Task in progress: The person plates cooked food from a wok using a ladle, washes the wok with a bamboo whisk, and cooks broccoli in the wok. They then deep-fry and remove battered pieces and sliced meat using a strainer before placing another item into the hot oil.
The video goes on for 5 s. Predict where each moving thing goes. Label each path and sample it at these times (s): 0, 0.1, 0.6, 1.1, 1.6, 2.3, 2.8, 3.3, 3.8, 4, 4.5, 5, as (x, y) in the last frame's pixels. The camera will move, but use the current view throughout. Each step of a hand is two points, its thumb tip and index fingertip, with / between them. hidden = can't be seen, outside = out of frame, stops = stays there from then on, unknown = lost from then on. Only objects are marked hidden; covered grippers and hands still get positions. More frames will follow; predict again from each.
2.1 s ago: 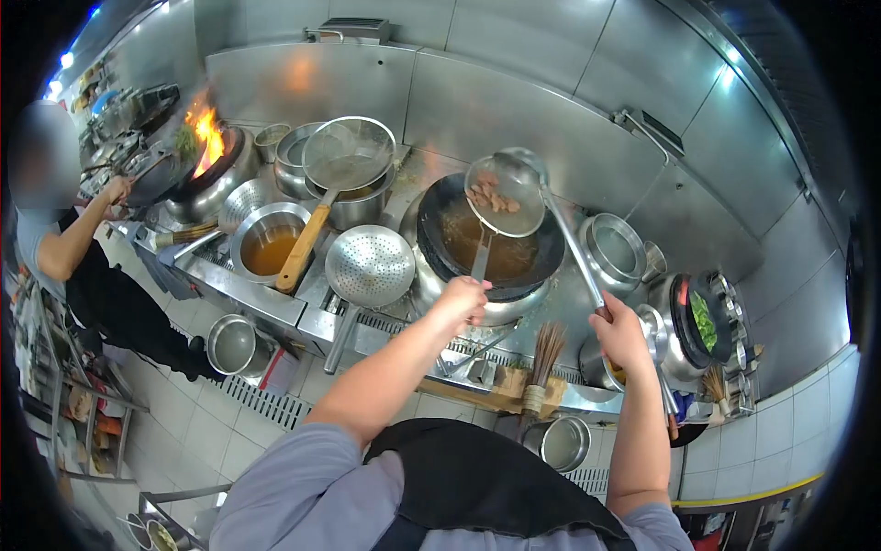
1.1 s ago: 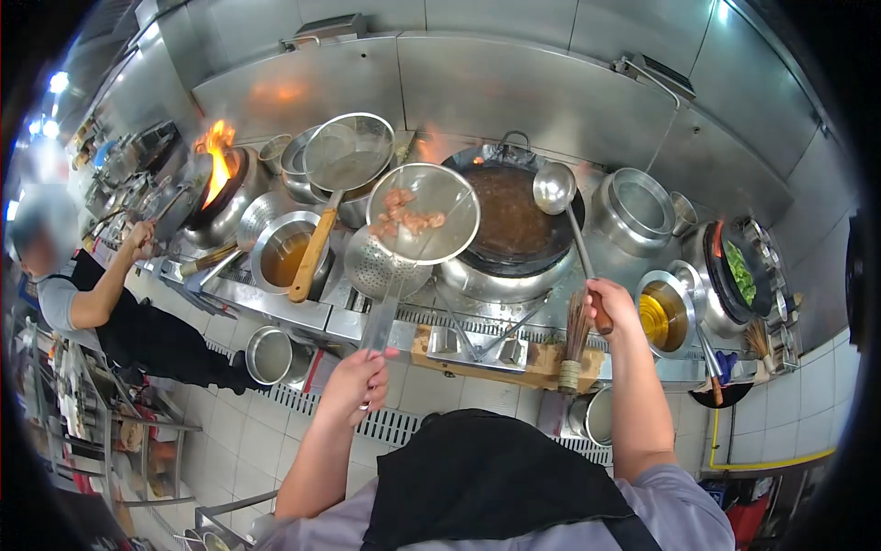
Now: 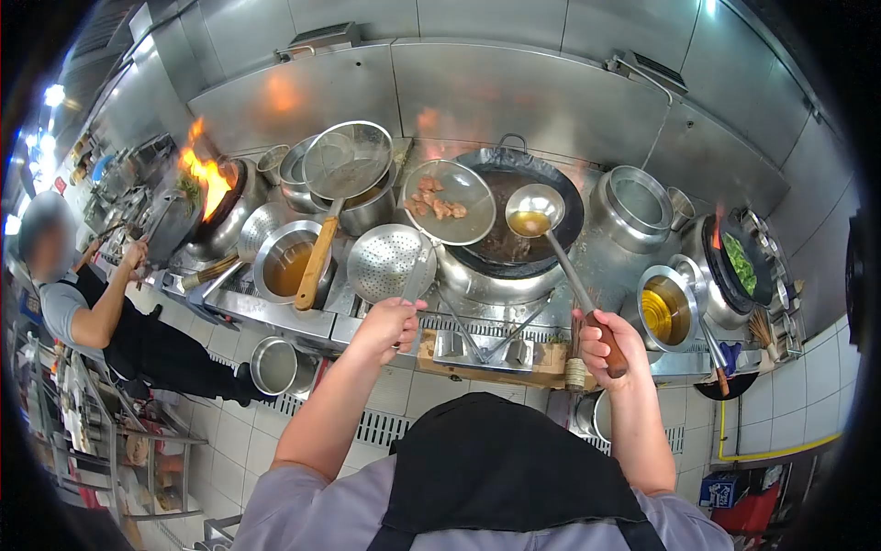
mesh strainer with metal handle: (447, 209) (457, 213) (447, 222) (386, 276) (392, 270) stops
long steel ladle: (563, 258) (557, 257) (620, 297) (609, 325) (610, 333) stops
left hand: (414, 308)/(421, 303) (421, 310)/(430, 305) (380, 329)/(394, 325) (361, 369)/(369, 367) (350, 412)/(375, 412) outside outside outside outside outside outside outside
right hand: (600, 311)/(581, 314) (594, 313)/(575, 316) (614, 362)/(618, 354) (612, 383)/(622, 362) (522, 410)/(520, 403) (492, 379)/(496, 378) (494, 492)/(487, 487) outside outside outside outside outside

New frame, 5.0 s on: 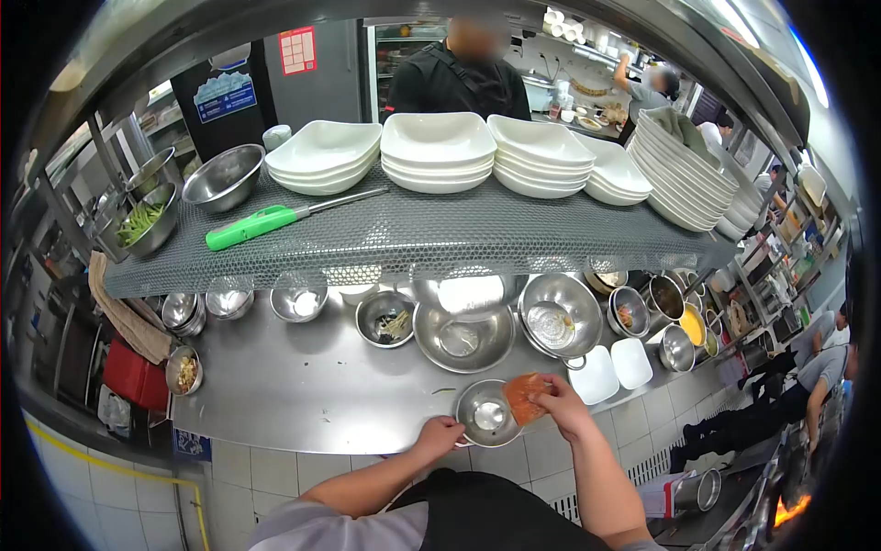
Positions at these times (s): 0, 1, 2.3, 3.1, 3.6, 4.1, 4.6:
block of pork belly: (526, 398) (598, 452) hidden hidden hidden hidden hidden
small steel bowl: (489, 413) (360, 373) stops
left hand: (462, 426)/(464, 431) (410, 427)/(407, 437) (660, 504)/(653, 505) (674, 511)/(667, 508) (693, 469)/(686, 470) (696, 446)/(690, 448) (696, 461)/(689, 461)
right hand: (531, 397)/(536, 380) (610, 448)/(610, 437) unknown

